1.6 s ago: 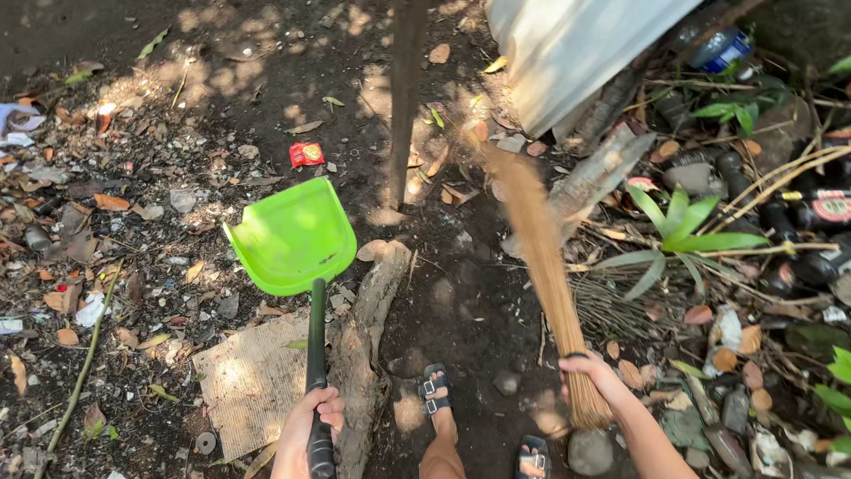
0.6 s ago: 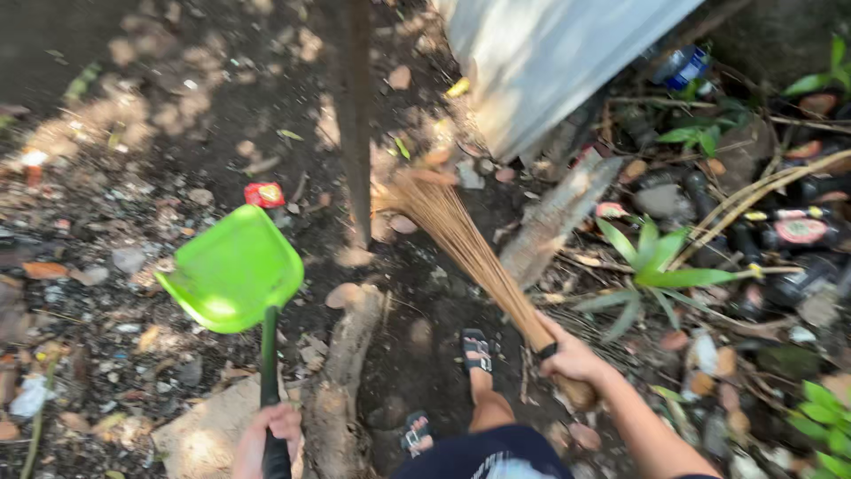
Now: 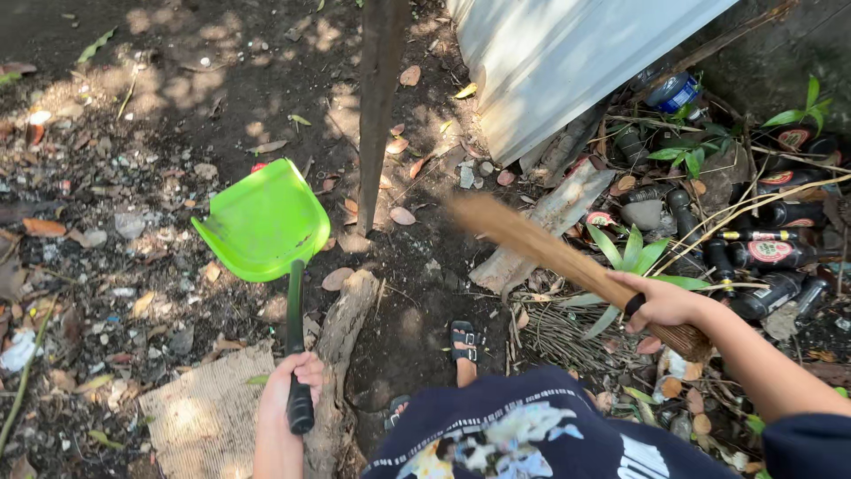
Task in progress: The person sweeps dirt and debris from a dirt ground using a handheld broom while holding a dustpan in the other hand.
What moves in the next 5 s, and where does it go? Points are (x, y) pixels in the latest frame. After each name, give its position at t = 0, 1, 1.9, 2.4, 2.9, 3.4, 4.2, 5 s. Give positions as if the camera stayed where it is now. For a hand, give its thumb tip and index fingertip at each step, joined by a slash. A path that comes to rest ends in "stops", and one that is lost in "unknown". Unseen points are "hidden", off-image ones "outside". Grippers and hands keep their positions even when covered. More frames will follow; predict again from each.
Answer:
green dustpan with black handle: (266, 229) (263, 256) (274, 223) (304, 215) (318, 189) (322, 194) (297, 208) (283, 224)
brown stick broom: (565, 262) (546, 266) (561, 232) (526, 234) (566, 236) (596, 238) (489, 238) (462, 222)
left hand: (306, 354)/(306, 359) (296, 368)/(295, 372) (311, 331)/(309, 336) (333, 312)/(331, 317) (340, 279)/(336, 283) (340, 276)/(339, 279) (326, 306)/(322, 311) (319, 323)/(319, 326)
right hand: (640, 335)/(606, 277) (526, 337)/(536, 317) (590, 293)/(585, 252) (568, 311)/(564, 264) (588, 306)/(583, 272) (631, 344)/(632, 292) (507, 294)/(514, 267) (520, 288)/(504, 253)

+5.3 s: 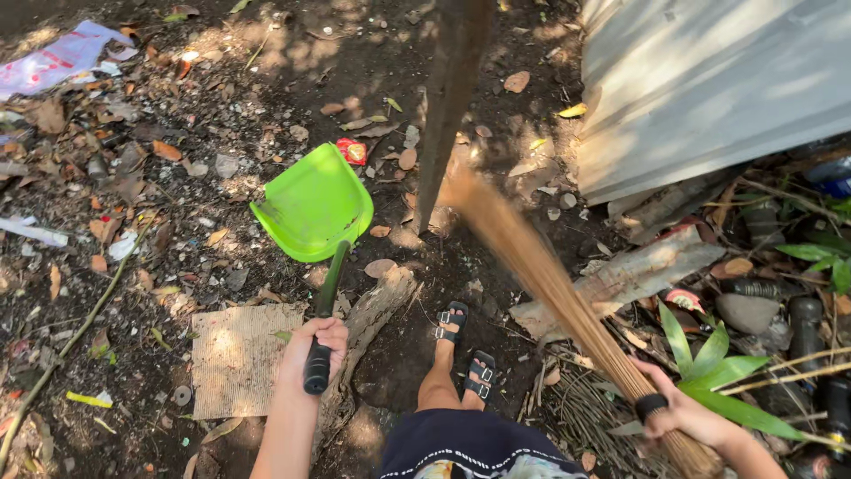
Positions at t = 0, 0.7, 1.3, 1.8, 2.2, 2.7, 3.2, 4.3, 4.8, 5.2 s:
green dustpan with black handle: (315, 212) (266, 237) (185, 277) (154, 281) (127, 290) (105, 301) (72, 326) outside outside outside
brown stick broom: (558, 293) (535, 292) (350, 261) (429, 254) (379, 278) (356, 267) (328, 262) (276, 409) (219, 387) (230, 401)
left hand: (330, 319)/(326, 322) (303, 344)/(304, 348) (237, 380)/(235, 387) (218, 373)/(218, 381) (204, 386)/(204, 392) (194, 397)/(195, 402) (173, 419)/(176, 427) outside outside outside
right hand: (649, 420)/(626, 352) (571, 415)/(582, 356) (372, 289)/(374, 261) (507, 265)/(477, 229) (456, 337)/(444, 288) (451, 328)/(442, 280) (400, 319)/(401, 277) (326, 401)/(328, 388) (314, 429)/(290, 374) (285, 416)/(277, 382)

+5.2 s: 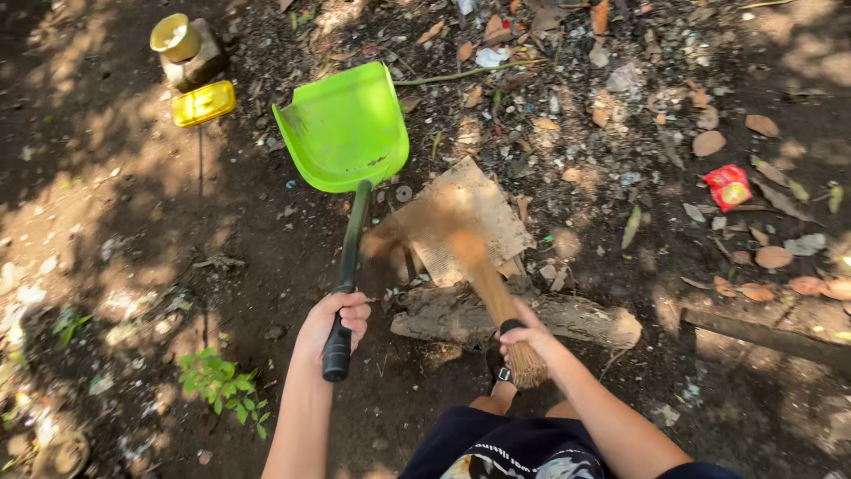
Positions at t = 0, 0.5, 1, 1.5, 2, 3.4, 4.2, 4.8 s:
green dustpan with black handle: (344, 136) (327, 162) (219, 218) (163, 189) (187, 164) (159, 163) (135, 91) outside
brown stick broom: (479, 273) (456, 316) (465, 232) (393, 274) (395, 227) (383, 182) (360, 102) outside
left hand: (353, 295)/(351, 298) (359, 318)/(359, 323) (283, 379)/(281, 376) (211, 327)/(210, 327) (224, 299)/(225, 300) (194, 300)/(193, 301) (167, 221)/(169, 221) (102, 123)/(107, 125)
right hand: (506, 340)/(511, 300) (497, 404)/(499, 365) (474, 368)/(493, 313) (423, 339)/(452, 309) (395, 391)/(398, 353) (394, 243)/(399, 243) (380, 163)/(383, 171) (330, 120)/(348, 117)

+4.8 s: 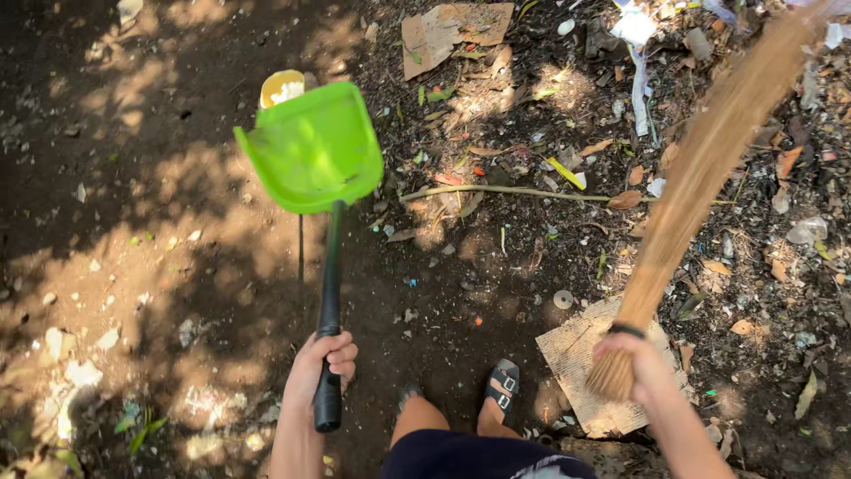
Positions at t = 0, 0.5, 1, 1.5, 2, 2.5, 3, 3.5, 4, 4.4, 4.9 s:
green dustpan with black handle: (314, 156) (310, 90) (337, 74) (324, 64) (305, 62) (352, 58) (404, 4) outside outside outside outside
brown stick broom: (685, 200) (449, 273) (372, 279) (486, 220) (514, 192) (494, 243) (689, 184) (756, 234) (759, 226) (751, 197) (494, 232)
left hand: (340, 338)/(337, 333) (296, 223)/(295, 228) (300, 200)/(299, 202) (273, 188)/(271, 191) (266, 193)/(268, 194) (308, 176)/(306, 180) (362, 133)/(365, 134) (406, 98)/(406, 101) (431, 86)/(427, 90) (440, 86)/(432, 91) (401, 98)/(397, 102)
right hand: (601, 345)/(608, 332) (462, 349)/(460, 353) (391, 393)/(387, 396) (477, 276)/(475, 278) (445, 320)/(464, 307) (497, 326)/(492, 332) (598, 290)/(608, 287) (646, 338)/(649, 332) (669, 332)/(669, 328) (656, 307)/(663, 303) (525, 325)/(510, 325)

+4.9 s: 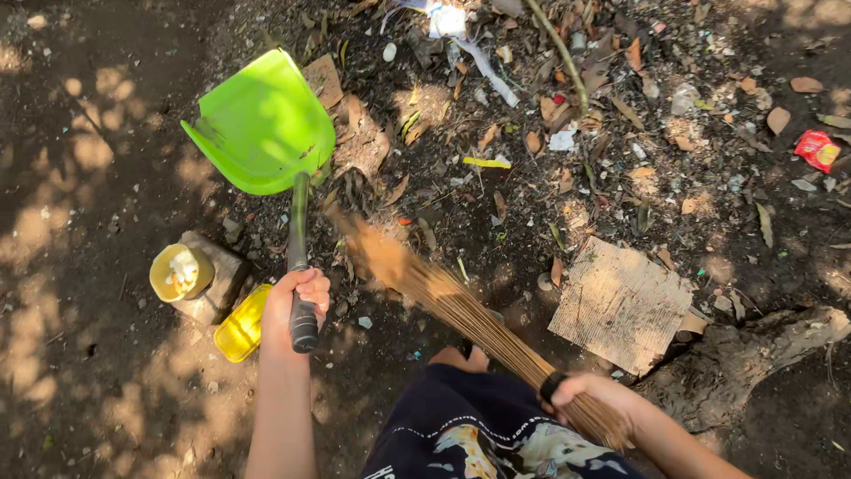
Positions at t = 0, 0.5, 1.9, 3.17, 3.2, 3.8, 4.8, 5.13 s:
green dustpan with black handle: (265, 132) (246, 186) (360, 301) (395, 227) (395, 221) (372, 13) (312, 227) (316, 290)
brown stick broom: (472, 319) (508, 268) (535, 216) (480, 243) (480, 241) (477, 241) (473, 241) (472, 247)
left hand: (309, 273)/(307, 277) (292, 320)/(296, 322) (331, 358)/(342, 365) (383, 245)/(390, 262) (386, 235)/(392, 250) (394, 71)/(393, 67) (292, 304)/(281, 288) (288, 326)/(283, 329)
right hand: (558, 398)/(544, 397) (547, 436)/(542, 418) (536, 348)/(544, 332) (475, 371)/(485, 366) (477, 371)/(487, 365) (459, 367)/(467, 359) (468, 369)/(476, 362) (468, 373)/(477, 365)

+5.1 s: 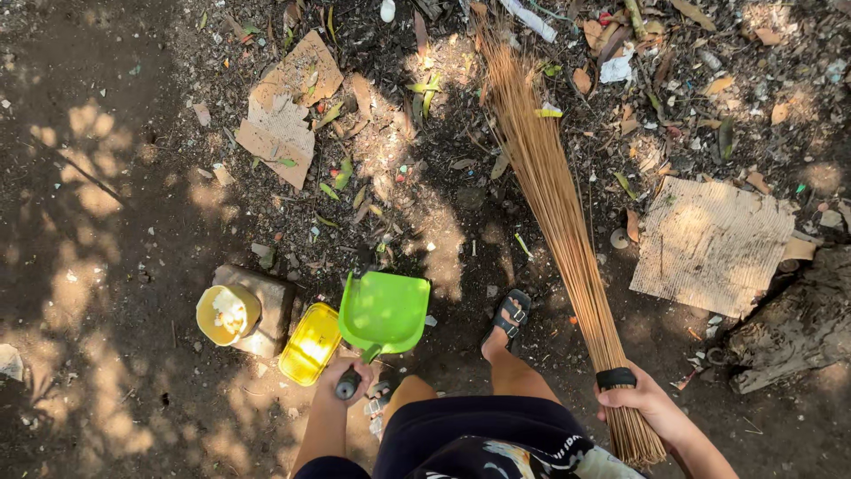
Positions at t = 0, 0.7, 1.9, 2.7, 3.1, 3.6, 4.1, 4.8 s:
green dustpan with black handle: (383, 314) (342, 301) (392, 190) outside outside (284, 266) (335, 232) (339, 164)
brown stick broom: (561, 239) (505, 260) (505, 255) (511, 262) (489, 246) (367, 290) (389, 241) (415, 224)
left hand: (366, 361)/(361, 365) (328, 314)/(328, 315) (366, 169)/(368, 172) (334, 46)/outside (214, 141)/(188, 82) (266, 276)/(266, 282) (328, 186)/(324, 195) (333, 247)/(341, 259)
right hand: (600, 394)/(600, 376) (500, 415)/(513, 400) (493, 391)/(505, 380) (462, 411)/(482, 393) (431, 423)/(459, 387) (388, 401)/(393, 389) (394, 366)/(409, 352) (382, 393)/(406, 370)

